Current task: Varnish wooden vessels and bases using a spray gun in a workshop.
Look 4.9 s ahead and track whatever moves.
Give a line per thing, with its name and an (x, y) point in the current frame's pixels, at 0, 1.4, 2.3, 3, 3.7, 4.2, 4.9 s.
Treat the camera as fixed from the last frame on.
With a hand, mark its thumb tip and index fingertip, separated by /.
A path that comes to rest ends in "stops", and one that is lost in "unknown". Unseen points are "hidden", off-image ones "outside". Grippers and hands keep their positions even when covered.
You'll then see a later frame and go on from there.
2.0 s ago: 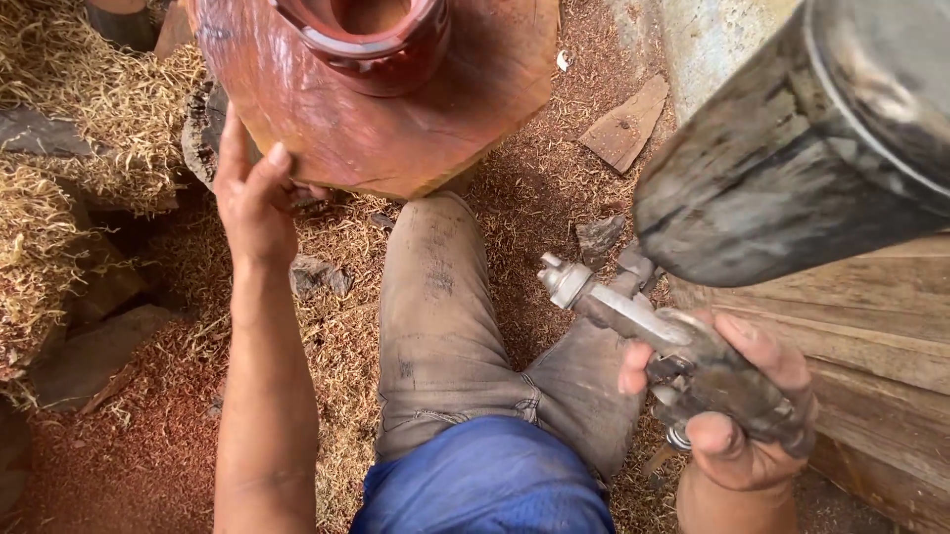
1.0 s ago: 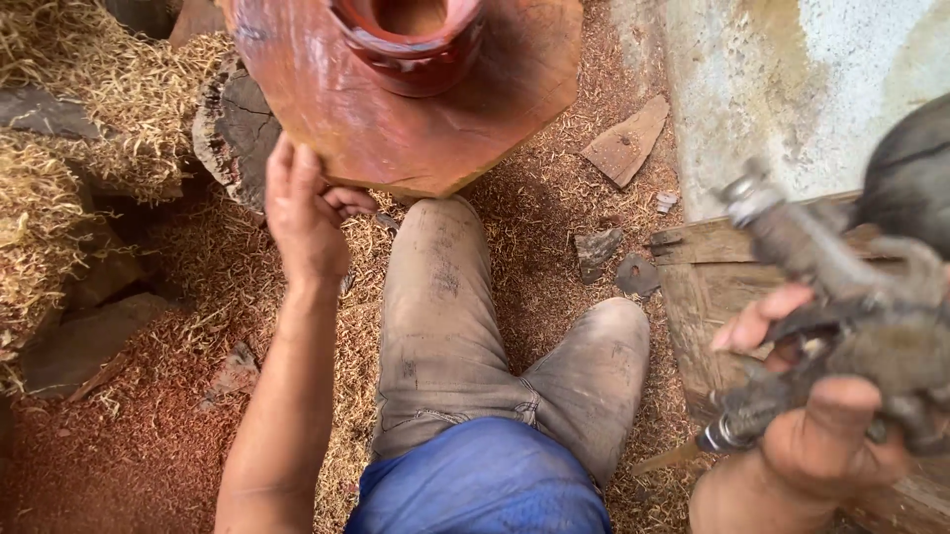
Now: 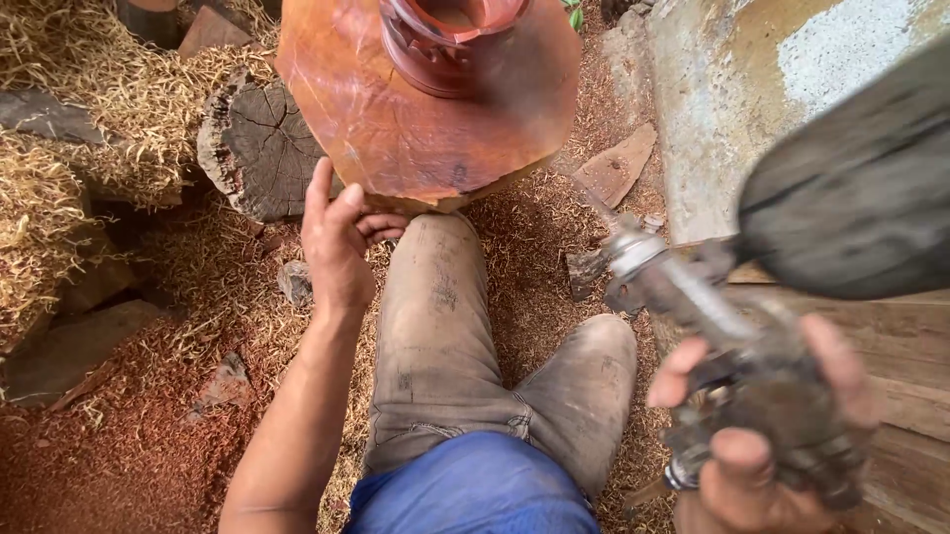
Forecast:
metal spray gun with paint cup: (735, 323) (700, 318) (855, 254) (795, 288) (801, 295) (815, 349) (761, 359)
octagonal wooden turntable board: (427, 82) (434, 76) (431, 82) (423, 86) (424, 88) (424, 90) (428, 104)
red turned wooden vessel: (450, 37) (442, 34) (436, 41) (421, 47) (418, 50) (418, 50) (427, 66)
left hand: (355, 189)/(327, 154) (372, 200)/(331, 184) (369, 178)/(315, 148) (348, 178)/(298, 145) (320, 166)/(325, 146) (326, 170)/(330, 150) (369, 182)/(339, 156)
right hand: (739, 447)/(826, 356) (719, 423)/(784, 333) (886, 366)/(869, 285) (789, 387)/(865, 306) (794, 398)/(849, 306) (868, 458)/(822, 367) (829, 414)/(756, 346)

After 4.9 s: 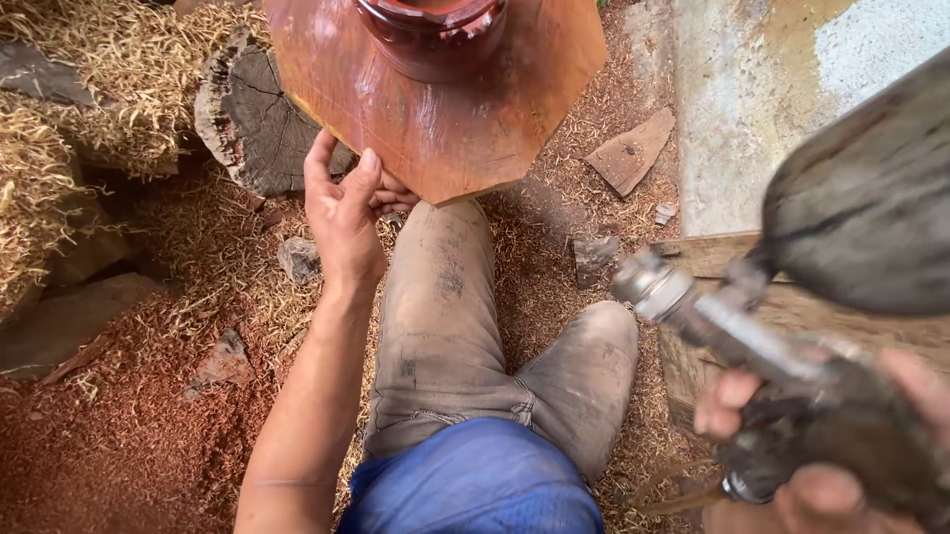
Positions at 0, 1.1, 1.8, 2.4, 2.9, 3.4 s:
metal spray gun with paint cup: (772, 353) (866, 296) outside outside outside (895, 382)
octagonal wooden turntable board: (433, 71) (481, 47) (533, 31) (532, 26) (519, 33) (556, 19)
red turned wooden vessel: (433, 30) (501, 10) outside outside outside outside
left hand: (368, 152)/(336, 124) (393, 146)/(397, 131) (470, 156)/(481, 162) (516, 161)/(515, 169) (370, 91)/(388, 92) (377, 86)/(380, 81)
right hand: (845, 411)/(765, 339) (902, 437)/(881, 347) outside/(920, 386) outside/(949, 347) outside/(919, 411) (934, 490)/(873, 402)

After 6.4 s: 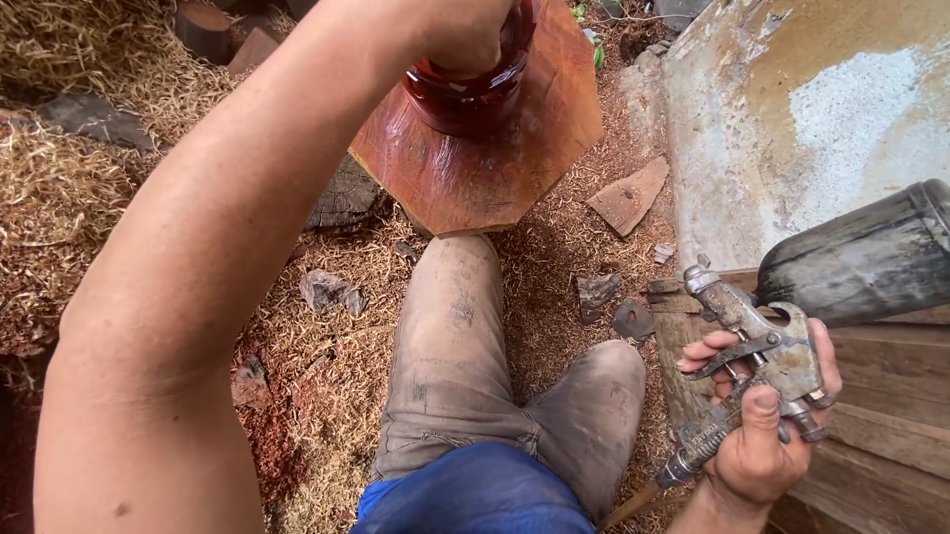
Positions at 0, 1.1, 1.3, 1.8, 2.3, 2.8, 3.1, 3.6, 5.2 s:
metal spray gun with paint cup: (764, 326) (796, 301) (874, 222) (735, 72) (716, 65) (706, 72) (709, 63) (692, 37) hidden
red turned wooden vessel: hidden (530, 27) (551, 63) (594, 90) (603, 99) (603, 94) (604, 94) (637, 156) (600, 117)
right hand: (765, 386)/(802, 337) (791, 345)/(844, 300) (778, 243)/(920, 219) (625, 120)/(793, 28) (646, 126)/(781, 31) (629, 119)/(757, 40) (626, 110)/(757, 31) (596, 83)/(741, 13) unknown

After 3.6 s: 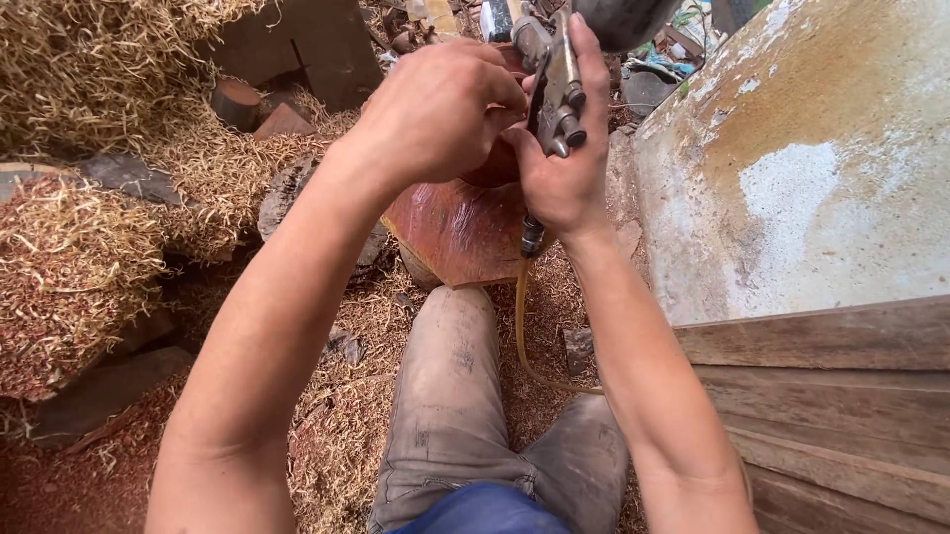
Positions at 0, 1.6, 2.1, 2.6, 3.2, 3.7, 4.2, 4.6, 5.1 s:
metal spray gun with paint cup: (557, 67) hidden hidden (837, 240) (740, 248) (931, 152) (923, 144) (918, 138) (912, 136)
octagonal wooden turntable board: (463, 193) (463, 193) (463, 193) (463, 193) (463, 193) (463, 193) (463, 193) (443, 177) (422, 185)
red turned wooden vessel: (497, 156) (426, 130) (426, 130) (426, 130) (426, 130) (426, 130) (426, 130) (441, 141) (407, 150)
left hand: (500, 108)/(511, 104) (463, 323)/(443, 322) (379, 299)/(373, 277) (482, 318)/(475, 293) (724, 428)/(724, 413) (642, 384)/(652, 343) (333, 253)/(335, 243) (375, 246)/(391, 242) (360, 266)/(376, 251)

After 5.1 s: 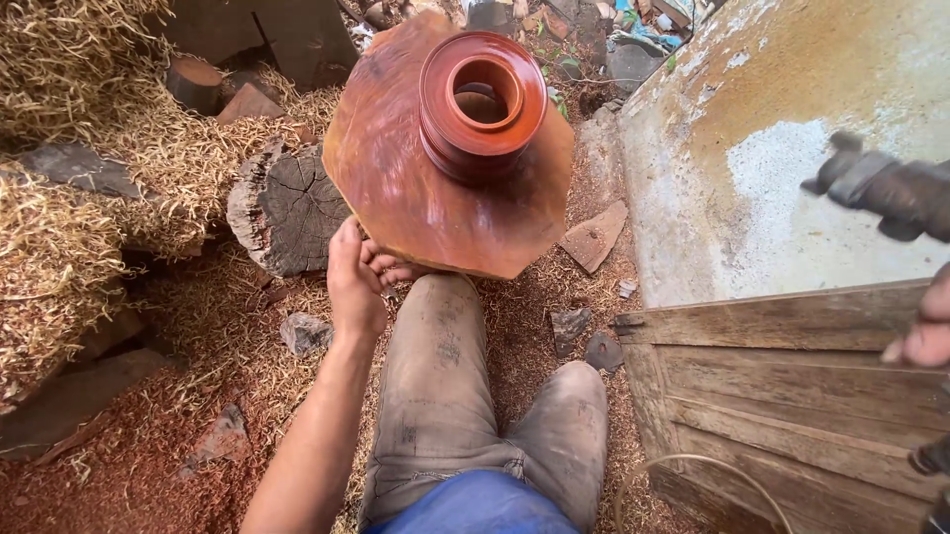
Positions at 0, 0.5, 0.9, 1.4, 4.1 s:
metal spray gun with paint cup: (928, 203) (937, 263) outside outside hidden
octagonal wooden turntable board: (448, 151) (432, 142) (489, 143) (511, 147) (425, 141)
red turned wooden vessel: (481, 107) (456, 93) (525, 89) (555, 93) (442, 90)
left hand: (351, 227)/(368, 213) (372, 230)/(384, 228) (434, 255)/(431, 237) (450, 226)/(406, 202) (374, 231)/(385, 223)
right hand: (928, 361)/(904, 327) (945, 381)/(931, 343) (941, 417)/(933, 388) outside unknown

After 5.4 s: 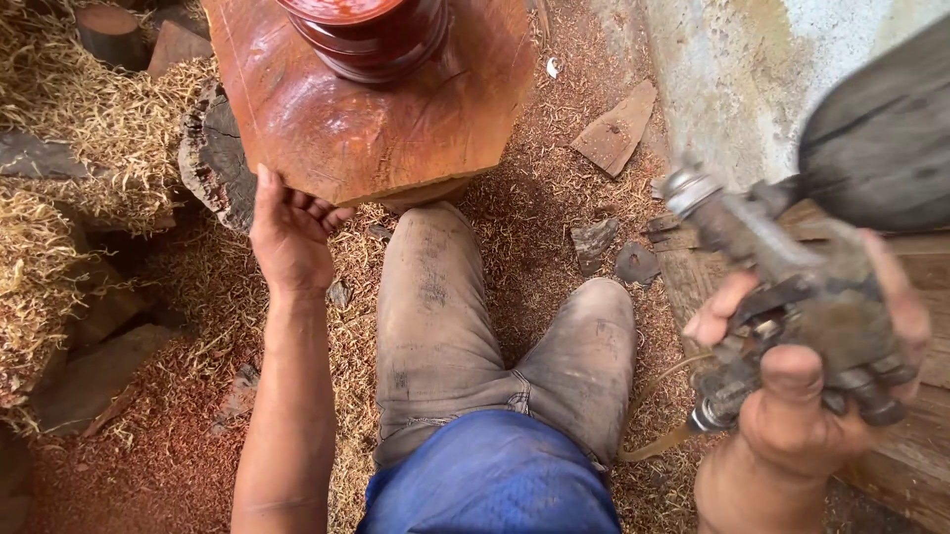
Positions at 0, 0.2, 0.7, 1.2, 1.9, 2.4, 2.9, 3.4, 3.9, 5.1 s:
metal spray gun with paint cup: (787, 260) (732, 329) (770, 282) (868, 279) (842, 284) (896, 257) (838, 300) (820, 305) outside (909, 219)
octagonal wooden turntable board: (371, 77) (361, 77) (405, 101) (404, 90) (437, 81) (431, 79) (431, 83) (473, 70) (480, 77) (435, 75)
red turned wooden vessel: (367, 27) (351, 33) (409, 49) (414, 50) (441, 42) (433, 41) (448, 44) (472, 33) (488, 33) (447, 38)
left hand: (257, 174)/(301, 158) (235, 170)/(278, 152) (326, 194)/(341, 161) (322, 177)/(345, 163) (262, 139)/(317, 124) (360, 165)/(357, 148) (314, 153)/(299, 120) (380, 168)/(339, 149) (442, 175)/(407, 147) (366, 144)/(327, 131)
right hand: (787, 360)/(857, 259) (777, 434)/(821, 331) (766, 378)/(829, 304) (835, 399)/(856, 322) (806, 421)/(882, 334) (848, 414)/(846, 342) (842, 428)/(857, 347) (846, 425)/(869, 338) outside/(922, 342) (873, 319)/(878, 268)

